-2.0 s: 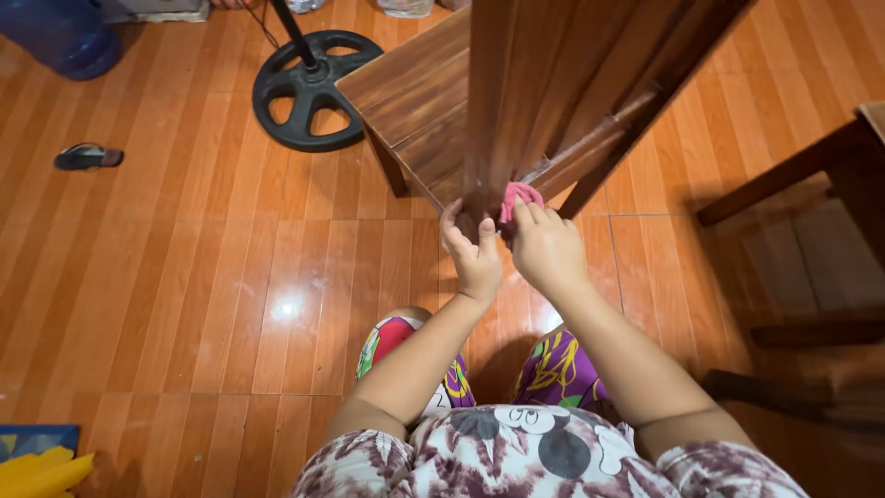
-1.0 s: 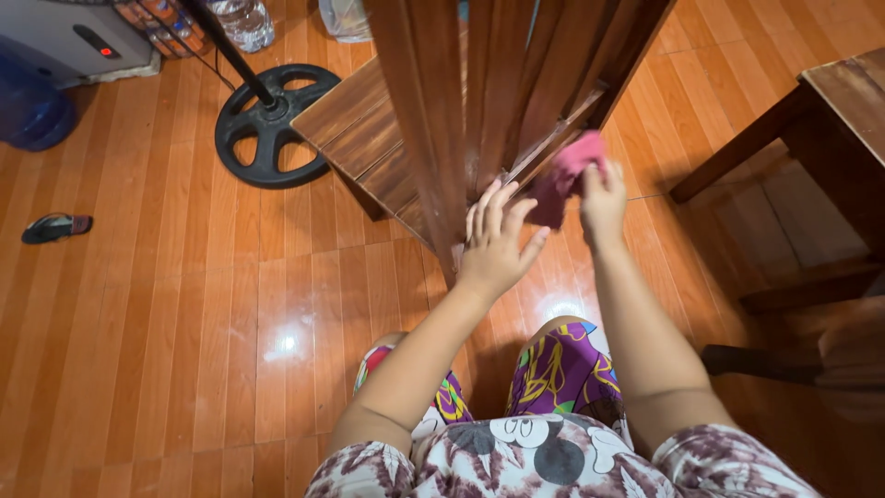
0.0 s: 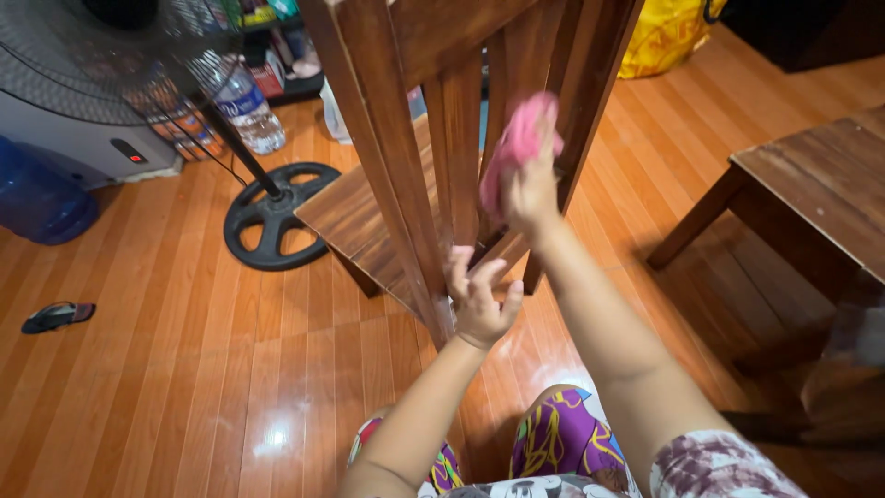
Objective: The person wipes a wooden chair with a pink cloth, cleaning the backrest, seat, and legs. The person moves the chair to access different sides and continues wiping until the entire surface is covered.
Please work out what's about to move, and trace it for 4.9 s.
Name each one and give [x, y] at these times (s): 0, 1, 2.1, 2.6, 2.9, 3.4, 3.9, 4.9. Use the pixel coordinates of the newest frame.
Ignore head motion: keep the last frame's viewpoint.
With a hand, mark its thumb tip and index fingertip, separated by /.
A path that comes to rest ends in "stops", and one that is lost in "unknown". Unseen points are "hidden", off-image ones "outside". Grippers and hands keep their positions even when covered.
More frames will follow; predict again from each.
pink cloth: [517, 145] [515, 183] [463, 196] [452, 265] [461, 284] [502, 324] [532, 240] [576, 267]
wooden chair: [449, 180] [446, 178] [443, 195] [440, 210] [443, 215] [442, 219] [457, 214] [497, 213]
left hand: [519, 282]/[496, 260] [463, 222]/[451, 201] [441, 314]/[412, 292] [443, 317]/[411, 293] [437, 318]/[414, 292] [448, 311]/[420, 293] [490, 306]/[466, 292] [534, 295]/[518, 271]
right hand: [516, 159]/[535, 118] [497, 200]/[518, 157] [460, 221]/[460, 194] [455, 290]/[447, 268] [457, 310]/[445, 282] [507, 318]/[502, 310] [532, 241]/[538, 233] [557, 291]/[555, 270]

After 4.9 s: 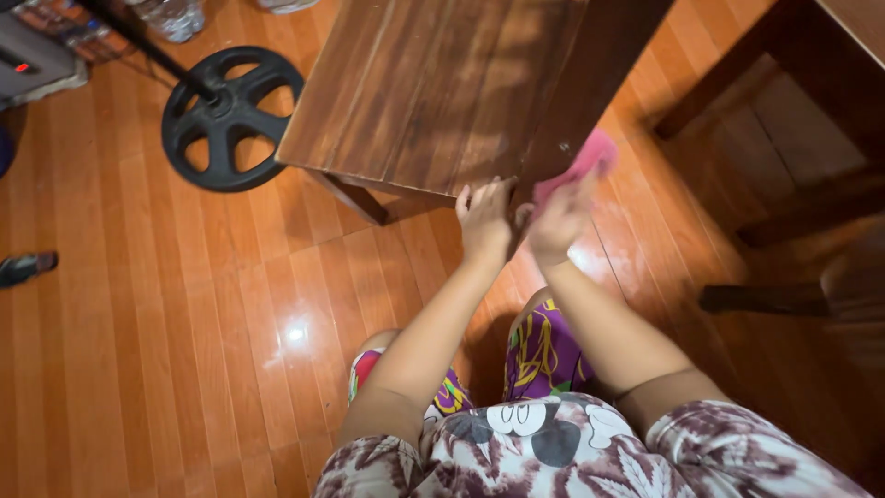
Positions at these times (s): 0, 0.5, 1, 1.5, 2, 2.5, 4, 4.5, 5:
pink cloth: [581, 166] [590, 145] [552, 202] [651, 172] [562, 192] [630, 132] [537, 210] [548, 253] outside
wooden chair: [477, 104] [486, 108] [490, 98] [535, 101] [590, 106] [559, 133] [608, 63] [574, 112] outside
left hand: [530, 206]/[509, 178] [526, 198]/[519, 173] [434, 177]/[430, 181] [508, 192]/[486, 193] [442, 189]/[403, 180] [443, 208]/[438, 215] [433, 200]/[410, 204] [457, 263]/[455, 282] outside
right hand: [557, 199]/[555, 173] [570, 168]/[597, 132] [535, 216]/[573, 175] [638, 174]/[684, 135] [511, 225]/[514, 201] [576, 128]/[589, 102] [527, 261]/[518, 231] [524, 287]/[500, 263] unknown

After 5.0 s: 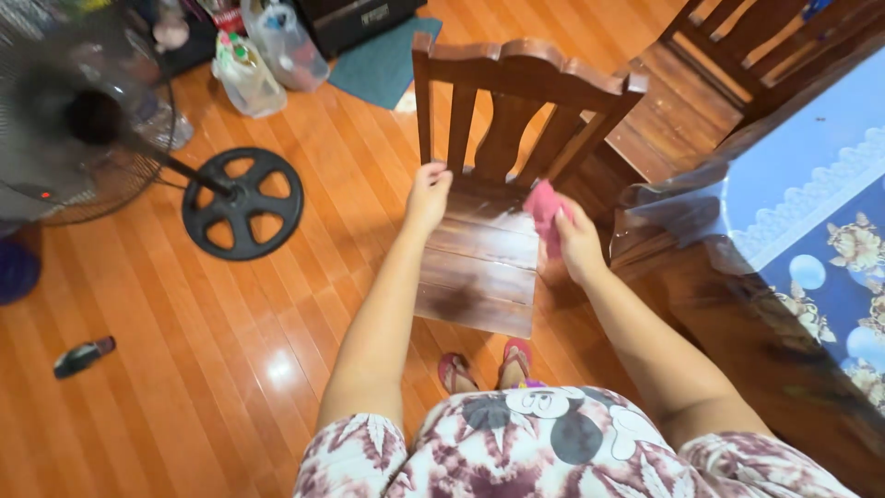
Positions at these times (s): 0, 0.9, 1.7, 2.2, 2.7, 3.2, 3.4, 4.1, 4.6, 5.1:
pink cloth: [545, 214] [512, 52] [521, 274] outside [805, 462] outside outside outside outside [847, 361]
wooden chair: [498, 194] [474, 153] [488, 341] [575, 493] [714, 442] [884, 443] outside outside outside outside
left hand: [446, 176]/[441, 168] [444, 75]/[420, 47] [454, 373]/[443, 319] [583, 433]/[595, 407] [704, 374]/[753, 350] [828, 377]/[829, 341] [829, 375]/[836, 336] [822, 376]/[833, 332] [801, 388]/[801, 339] [773, 361]/[791, 327]
right hand: [560, 211]/[550, 199] [502, 63]/[497, 39] [466, 291]/[521, 268] outside [776, 491]/[828, 467] outside outside outside outside [836, 367]/[871, 332]

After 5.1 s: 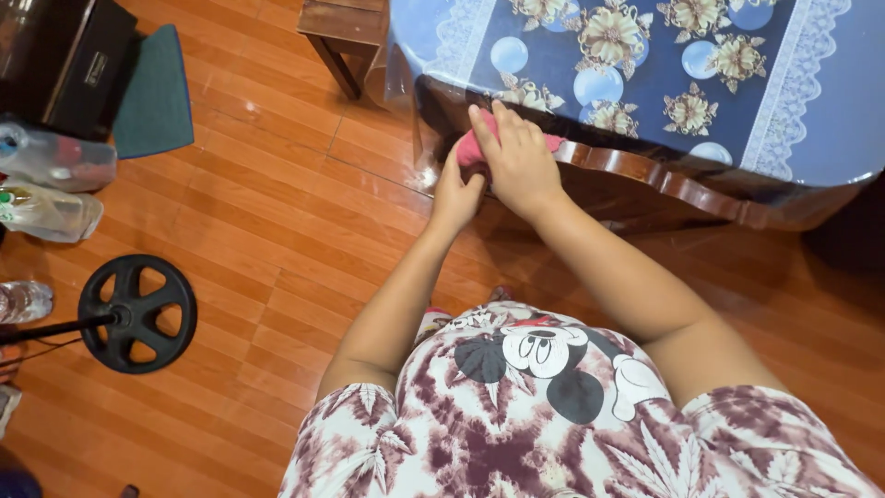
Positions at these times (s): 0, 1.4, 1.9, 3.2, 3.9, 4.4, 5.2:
pink cloth: [487, 144] [757, 203] [491, 164] outside outside outside outside
wooden chair: [595, 187] [655, 220] [600, 197] hidden hidden hidden hidden
wooden chair: [342, 28] [342, 28] [342, 28] [342, 28] [342, 28] [342, 28] outside
left hand: [481, 174]/[473, 135] [616, 227]/[649, 171] [450, 159]/[470, 159] outside outside outside outside
right hand: [490, 153]/[476, 107] [767, 238]/[789, 195] [530, 125]/[502, 111] outside outside outside outside

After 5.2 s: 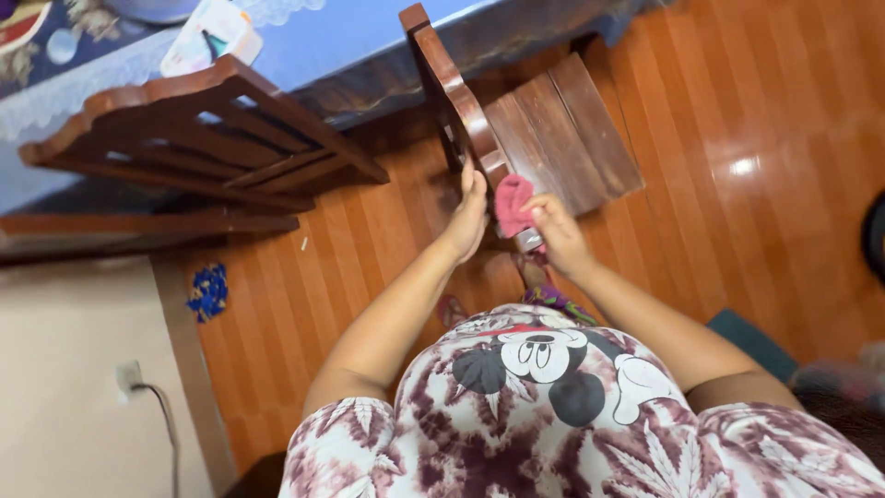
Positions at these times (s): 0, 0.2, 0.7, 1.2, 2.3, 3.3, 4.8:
pink cloth: [514, 206] [546, 218] [580, 184] [578, 103] [574, 147] [555, 93] [572, 10]
wooden chair: [519, 145] [533, 149] [589, 147] [587, 138] [582, 140] [594, 128] [580, 162]
left hand: [475, 172]/[469, 150] [497, 180]/[488, 156] [553, 125]/[552, 99] [562, 82]/[561, 63] [545, 67]/[562, 57] [508, 58]/[556, 79] outside
right hand: [534, 209]/[523, 211] [566, 220]/[552, 220] [597, 173]/[583, 173] [577, 137]/[588, 104] [587, 147]/[579, 118] [559, 130]/[562, 75] [568, 17]/outside

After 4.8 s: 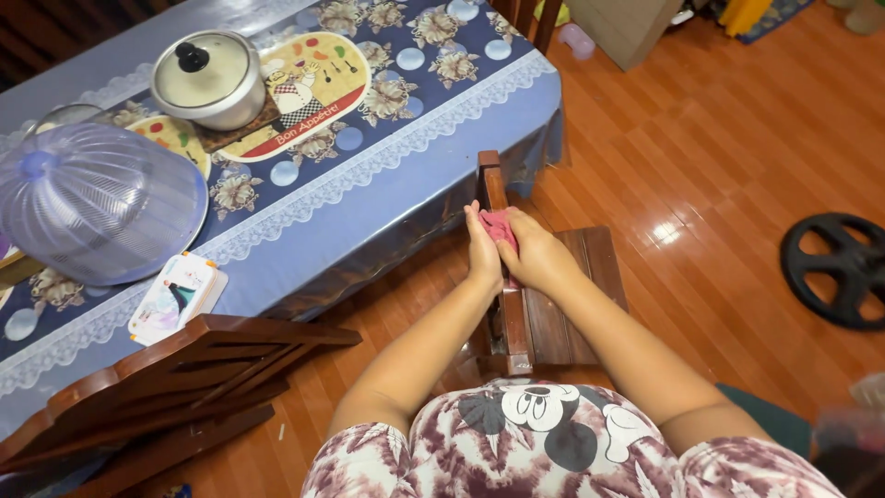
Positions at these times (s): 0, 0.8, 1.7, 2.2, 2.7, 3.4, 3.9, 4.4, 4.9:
pink cloth: [498, 227] [487, 161] [481, 153] [521, 273] [493, 169] [518, 193] [524, 338] [509, 348] [509, 347]
wooden chair: [539, 297] [546, 291] [540, 286] [554, 270] [553, 268] [555, 259] [551, 271] [538, 281] [545, 283]
left hand: [464, 208]/[490, 200] [447, 162]/[475, 156] [460, 150]/[471, 153] [495, 196]/[483, 185] [509, 233]/[488, 204] [523, 292]/[495, 259] [513, 282]/[493, 249] [477, 321]/[490, 311] [476, 315]/[487, 297]
right hand: [497, 235]/[496, 208] [482, 189]/[477, 170] [481, 155]/[477, 139] [525, 280]/[515, 258] [510, 171]/[508, 153] [523, 216]/[520, 190] [528, 345]/[526, 329] [511, 346]/[511, 334] [513, 336]/[509, 321]

